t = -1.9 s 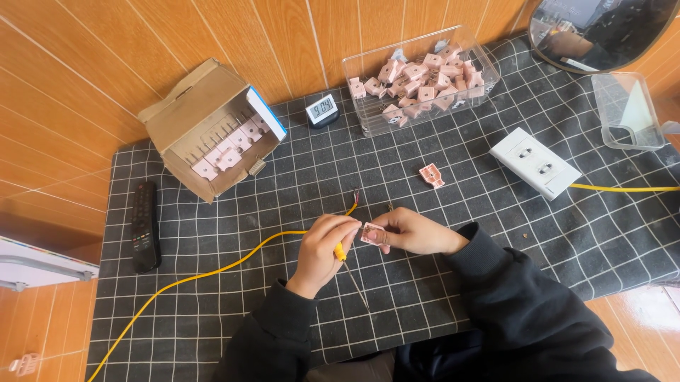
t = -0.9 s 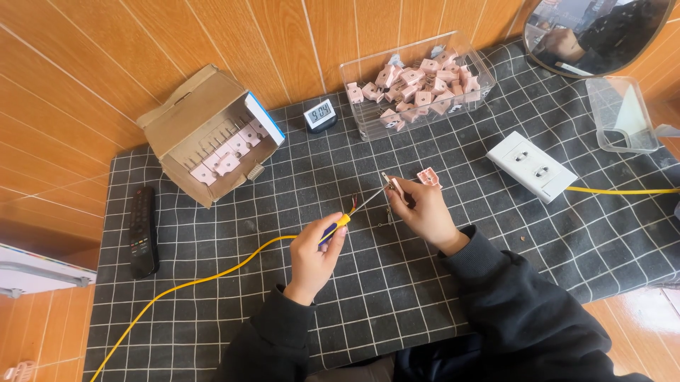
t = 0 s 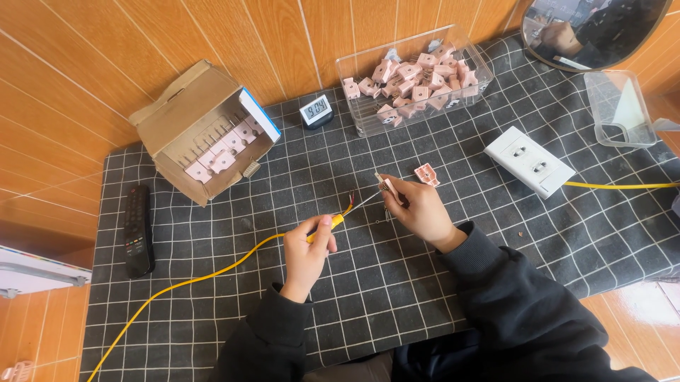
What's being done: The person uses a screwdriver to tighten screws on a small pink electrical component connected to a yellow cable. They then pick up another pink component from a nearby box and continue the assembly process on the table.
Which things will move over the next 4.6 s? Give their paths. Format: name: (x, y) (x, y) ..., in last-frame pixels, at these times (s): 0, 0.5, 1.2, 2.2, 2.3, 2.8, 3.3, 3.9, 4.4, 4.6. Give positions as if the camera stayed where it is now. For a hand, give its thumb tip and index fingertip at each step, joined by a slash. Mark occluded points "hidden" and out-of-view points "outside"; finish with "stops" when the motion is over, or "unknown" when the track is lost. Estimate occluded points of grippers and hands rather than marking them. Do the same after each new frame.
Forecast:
yellow-handled screwdriver: (340, 218) (341, 215) (342, 215) (335, 211) (336, 213) (334, 211) (350, 230) (342, 230) (342, 234) (344, 235)
pink plug body with metal prongs: (390, 189) (389, 189) (387, 191) (390, 186) (385, 195) (386, 192) (382, 197) (377, 199) (368, 227) (369, 230)
left hand: (329, 221)/(337, 222) (328, 221)/(333, 209) (337, 223)/(345, 217) (327, 215)/(330, 205) (328, 215)/(333, 206) (336, 215)/(333, 204) (356, 230)/(355, 220) (346, 231)/(348, 214) (342, 231)/(350, 223) (342, 232)/(352, 226)
right hand: (383, 195)/(381, 181) (383, 194)/(383, 181) (382, 197)/(381, 184) (389, 181)/(387, 197) (383, 191)/(382, 206) (383, 191)/(379, 202) (378, 192)/(367, 207) (375, 197)/(359, 206) (363, 224)/(361, 238) (363, 226)/(364, 243)

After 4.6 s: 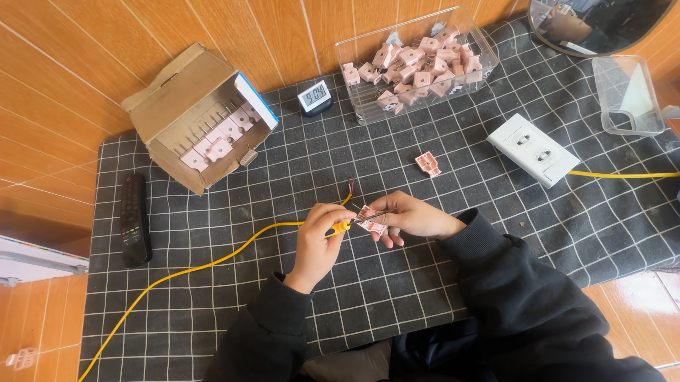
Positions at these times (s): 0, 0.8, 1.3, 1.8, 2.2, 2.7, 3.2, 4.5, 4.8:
yellow-handled screwdriver: (345, 225) (344, 222) (343, 209) (343, 215) (341, 214) (342, 210) stops
pink plug body with metal prongs: (371, 220) (374, 219) (389, 180) (388, 178) (390, 177) (389, 179) (412, 157) (371, 200) (370, 203)
pink plug cover: (427, 163) (427, 163) (427, 163) (427, 163) (427, 163) (427, 163) hidden (355, 213) (354, 217)
left hand: (344, 222)/(354, 216) (346, 219)/(355, 209) (341, 216)/(338, 203) (343, 219)/(340, 209) (340, 218)/(338, 210) (341, 218)/(342, 206) (343, 216)/(342, 205) (354, 223)/(354, 220) (353, 222)/(353, 219)
right hand: (364, 216)/(365, 233) (366, 221)/(368, 231) (384, 183)/(381, 179) (386, 182)/(383, 172) (387, 181)/(385, 170) (386, 185)/(389, 180) (406, 159)/(408, 173) (363, 200)/(360, 206) (363, 205)/(362, 212)

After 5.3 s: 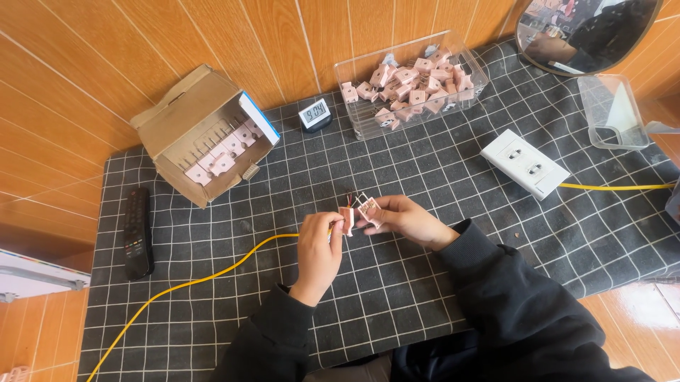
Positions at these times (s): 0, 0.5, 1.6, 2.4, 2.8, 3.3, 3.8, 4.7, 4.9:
pink plug body with metal prongs: (370, 211) (365, 216) (372, 205) (360, 220) (357, 220) (343, 224) (347, 227) (358, 234) (352, 231)
pink plug cover: (346, 221) (349, 224) (345, 218) (357, 221) (357, 221) (344, 225) (348, 227) (356, 235) (351, 231)
left hand: (341, 223)/(342, 222) (343, 222)/(346, 225) (358, 232)/(337, 207) (366, 237)/(349, 208) (360, 234)/(343, 214) (334, 221)/(332, 224) (342, 220)/(339, 222) (349, 226)/(348, 229) (344, 223)/(342, 226)
right hand: (362, 210)/(354, 214) (363, 218)/(350, 221) (365, 207)/(361, 213) (363, 209)/(345, 211) (357, 227)/(346, 217) (375, 221)/(370, 212) (371, 225)/(375, 223) (355, 225)/(348, 228) (355, 220)/(347, 224)

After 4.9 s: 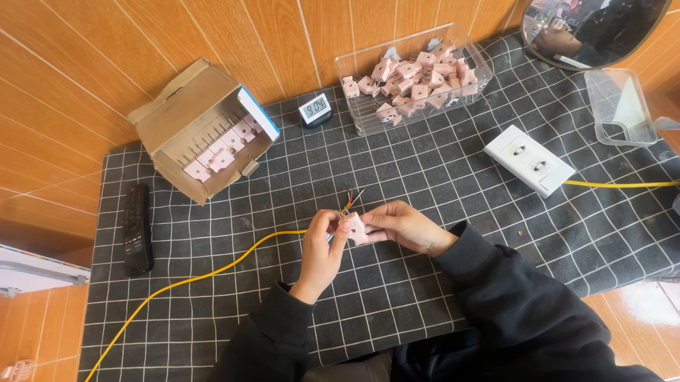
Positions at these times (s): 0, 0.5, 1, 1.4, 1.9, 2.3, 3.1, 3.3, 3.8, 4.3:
pink plug body with metal prongs: (355, 229) (360, 213) (383, 176) (384, 176) (383, 180) (382, 184) stops
pink plug cover: (354, 229) (358, 214) (383, 177) (383, 177) (381, 181) (379, 185) stops
left hand: (347, 221)/(344, 224) (345, 222)/(334, 215) (323, 222)/(324, 203) (335, 223)/(333, 207) (341, 227)/(340, 216) (339, 227)/(346, 221) (338, 226)/(347, 218) (332, 224)/(334, 210) (338, 226)/(346, 218) (344, 226)/(346, 217)
right hand: (358, 219)/(349, 222) (359, 230)/(357, 213) (380, 188)/(380, 181) (379, 189)/(380, 179) (376, 195)/(380, 180) (377, 200)/(386, 184) stops

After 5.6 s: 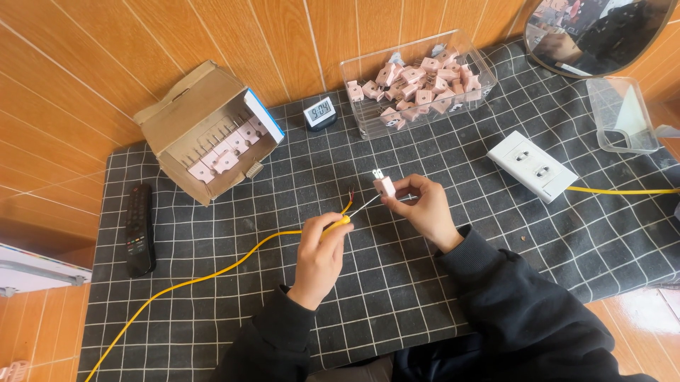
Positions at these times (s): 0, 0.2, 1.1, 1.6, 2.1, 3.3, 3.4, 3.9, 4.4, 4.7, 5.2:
yellow-handled screwdriver: (345, 220) (343, 221) (344, 221) (343, 221) (344, 221) (343, 216) (344, 217) (351, 222) (359, 231) (357, 230) (341, 223)
pink plug body with metal prongs: (386, 188) (384, 189) (383, 190) (383, 190) (383, 190) (397, 173) (397, 174) (396, 176) (394, 178) (391, 183) (384, 193)
pink plug cover: (382, 189) (381, 190) (380, 191) (380, 191) (380, 191) (397, 173) (397, 174) (396, 177) (394, 179) (389, 184) (382, 195)
left hand: (341, 230)/(351, 224) (339, 227)/(336, 210) (344, 229)/(347, 217) (347, 230)/(344, 212) (346, 230)/(340, 211) (343, 231)/(344, 220) (343, 231)/(348, 222) (344, 230)/(360, 234) (348, 234)/(367, 248) (347, 233)/(365, 246) (339, 227)/(344, 216)
right hand: (382, 202)/(392, 190) (380, 204)/(390, 192) (380, 204)/(390, 192) (378, 204)/(389, 192) (380, 204)/(390, 192) (395, 177)/(389, 174) (395, 177)/(388, 174) (390, 188)/(390, 177) (387, 193)/(389, 181) (380, 199)/(386, 180) (383, 207)/(389, 193)

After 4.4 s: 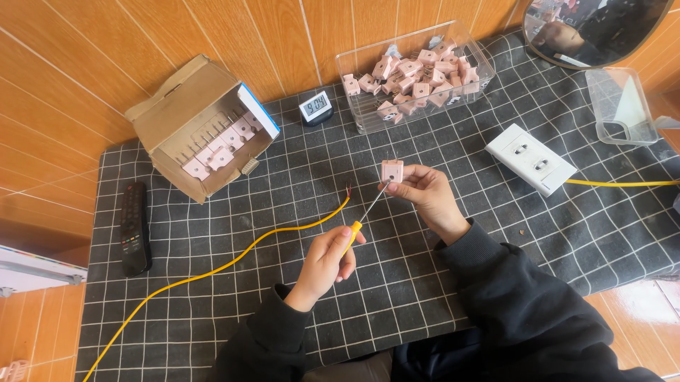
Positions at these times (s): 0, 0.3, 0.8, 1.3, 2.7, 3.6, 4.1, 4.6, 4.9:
yellow-handled screwdriver: (357, 225) (355, 224) (339, 217) (334, 214) (346, 225) (336, 222) stops
pink plug body with metal prongs: (392, 172) (389, 177) (382, 187) (395, 171) (385, 183) stops
pink plug cover: (392, 173) (387, 178) (380, 189) (393, 172) (383, 185) stops
left hand: (346, 229)/(365, 242) (345, 228)/(363, 240) (337, 222)/(342, 210) (341, 227)/(335, 212) (333, 223)/(354, 229) (324, 221)/(327, 209) (331, 221)/(333, 210) (339, 226)/(343, 216) (334, 223)/(335, 212)
right hand: (385, 187)/(387, 174) (378, 193)/(384, 174) (381, 201)/(387, 186) (384, 185)/(391, 174) (381, 198)/(391, 184) (373, 206)/(385, 191) (375, 204)/(390, 190) stops

